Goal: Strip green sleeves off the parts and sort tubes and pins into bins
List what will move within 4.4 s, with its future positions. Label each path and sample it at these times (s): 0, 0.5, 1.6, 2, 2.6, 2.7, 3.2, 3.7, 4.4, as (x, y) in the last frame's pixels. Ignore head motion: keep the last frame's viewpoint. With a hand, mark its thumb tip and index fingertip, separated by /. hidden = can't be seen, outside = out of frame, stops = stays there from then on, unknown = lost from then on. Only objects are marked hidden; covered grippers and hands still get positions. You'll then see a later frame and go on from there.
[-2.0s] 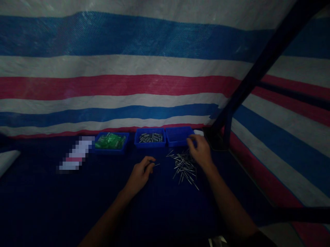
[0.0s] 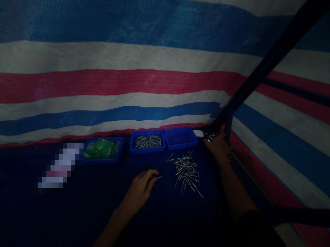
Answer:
thin metal pin: (158, 178) (159, 174) (183, 137) (177, 141) (177, 141) (177, 141) (177, 141) (177, 141) hidden
thin metal pin: hidden hidden (170, 157) (169, 156) (168, 154) (179, 143) hidden hidden hidden
thin metal pin: hidden hidden hidden hidden hidden (170, 156) (170, 154) (168, 156) (180, 143)
left hand: (155, 178)/(159, 175) (155, 176)/(159, 170) (171, 162)/(170, 157) (165, 157)/(166, 159) (163, 155)/(164, 153) (168, 158)/(167, 153) (165, 155)/(167, 157) (164, 154)/(167, 155) (171, 161)/(173, 159)
right hand: (205, 139)/(220, 134) (209, 137)/(214, 134) (185, 137)/(185, 138) (173, 151)/(170, 146) (174, 152)/(172, 153) (182, 144)/(180, 144) (174, 151)/(172, 150) (172, 155)/(171, 157) (181, 144)/(180, 143)

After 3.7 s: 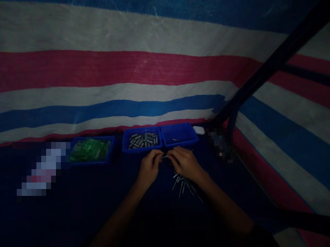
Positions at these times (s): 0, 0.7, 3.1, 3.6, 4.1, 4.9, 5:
thin metal pin: (165, 157) (179, 142) hidden hidden hidden hidden hidden
thin metal pin: hidden hidden (172, 163) (172, 161) (171, 162) (170, 157) (177, 147)
left hand: (161, 155)/(164, 155) (169, 161)/(172, 159) (168, 162)/(169, 163) (167, 160)/(168, 161) (167, 159)/(167, 165) (163, 156)/(167, 161) (164, 157)/(168, 157)
right hand: (170, 156)/(168, 158) (179, 144)/(179, 142) unknown

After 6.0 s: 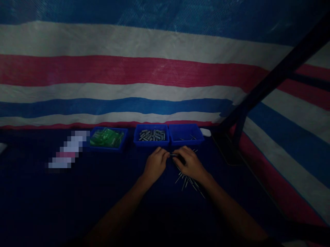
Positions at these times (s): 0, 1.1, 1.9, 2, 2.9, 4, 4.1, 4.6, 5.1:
thin metal pin: hidden (177, 167) (171, 158) (172, 158) hidden hidden hidden hidden hidden
thin metal pin: hidden hidden hidden hidden (176, 161) (191, 139) hidden hidden hidden
left hand: (167, 153)/(169, 158) (175, 166)/(176, 164) (169, 154)/(163, 162) (169, 154)/(164, 163) (171, 159)/(170, 162) (178, 177)/(175, 171) (175, 173)/(174, 171) (174, 168)/(173, 167) (171, 167)/(170, 169)
right hand: (174, 158)/(172, 156) (193, 140)/(195, 140) (175, 159)/(173, 160) (176, 157)/(175, 160) (180, 158)/(178, 155) (195, 143)/(192, 144) (189, 147)/(188, 148) (179, 156)/(178, 157) (174, 163)/(173, 161)

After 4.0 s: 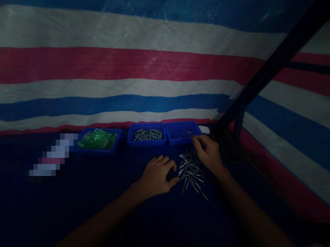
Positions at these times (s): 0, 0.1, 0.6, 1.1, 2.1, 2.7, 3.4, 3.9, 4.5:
thin metal pin: hidden hidden (176, 167) (173, 167) (188, 131) hidden hidden hidden hidden
thin metal pin: hidden hidden hidden hidden hidden (175, 159) (190, 131) hidden hidden
thin metal pin: hidden hidden hidden hidden hidden hidden hidden (176, 169) (175, 161)
left hand: (178, 178)/(174, 172) (174, 173)/(173, 171) (173, 168)/(172, 167) (169, 167)/(169, 170) (170, 168)/(180, 166) (169, 159)/(169, 162) (180, 179)/(177, 169) (174, 171)/(174, 171) (171, 159)/(170, 167)
right hand: (194, 139)/(191, 141) (188, 144)/(187, 145) (178, 154)/(176, 156) (172, 162)/(171, 161) (191, 134)/(192, 130) (178, 158)/(176, 155) (193, 136)/(195, 129) (180, 159)/(178, 155) (180, 162)/(178, 163)

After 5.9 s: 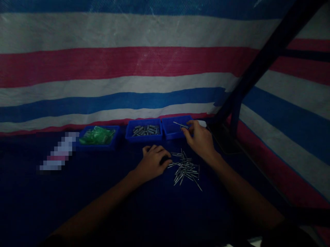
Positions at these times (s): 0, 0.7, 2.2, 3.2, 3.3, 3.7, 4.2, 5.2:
thin metal pin: hidden hidden (178, 140) (180, 125) hidden hidden hidden hidden
thin metal pin: hidden hidden hidden hidden hidden (177, 156) (174, 153) (175, 147)
left hand: (170, 161)/(170, 159) (164, 150)/(164, 153) (171, 166)/(169, 163) (174, 162)/(176, 153) (174, 159)/(178, 149) (172, 158)/(173, 156) (172, 155)/(172, 155) (171, 149)/(171, 150)
right hand: (183, 130)/(186, 125) (175, 154)/(175, 154) (182, 139)/(182, 140) (184, 124)/(188, 127) (187, 120)/(190, 122) (183, 144)/(182, 146) (177, 154)/(176, 152) (179, 147)/(185, 156)

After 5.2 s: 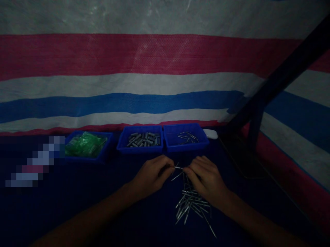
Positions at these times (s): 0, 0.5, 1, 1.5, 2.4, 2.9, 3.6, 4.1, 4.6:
thin metal pin: (178, 167) (178, 169) (184, 138) hidden hidden hidden hidden hidden hidden
thin metal pin: hidden hidden (174, 164) (171, 172) hidden hidden hidden hidden hidden
thin metal pin: hidden hidden hidden hidden (171, 179) (162, 172) hidden hidden hidden
thin metal pin: hidden hidden hidden hidden hidden hidden hidden (170, 192) (169, 185)
left hand: (173, 169)/(174, 170) (173, 168)/(173, 172) (172, 169)/(173, 166) (165, 170)/(168, 173) (163, 177)/(165, 177) (153, 178)/(156, 176) (186, 205)/(181, 196) (167, 202)/(167, 198) (159, 183)/(162, 184)
right hand: (184, 168)/(192, 180) (185, 171)/(182, 171) (189, 147)/(192, 132) (174, 174)/(174, 175) (173, 169)/(170, 165) (169, 173)/(166, 171) (188, 155)/(184, 159) (173, 166)/(172, 170) (175, 175)/(172, 170)

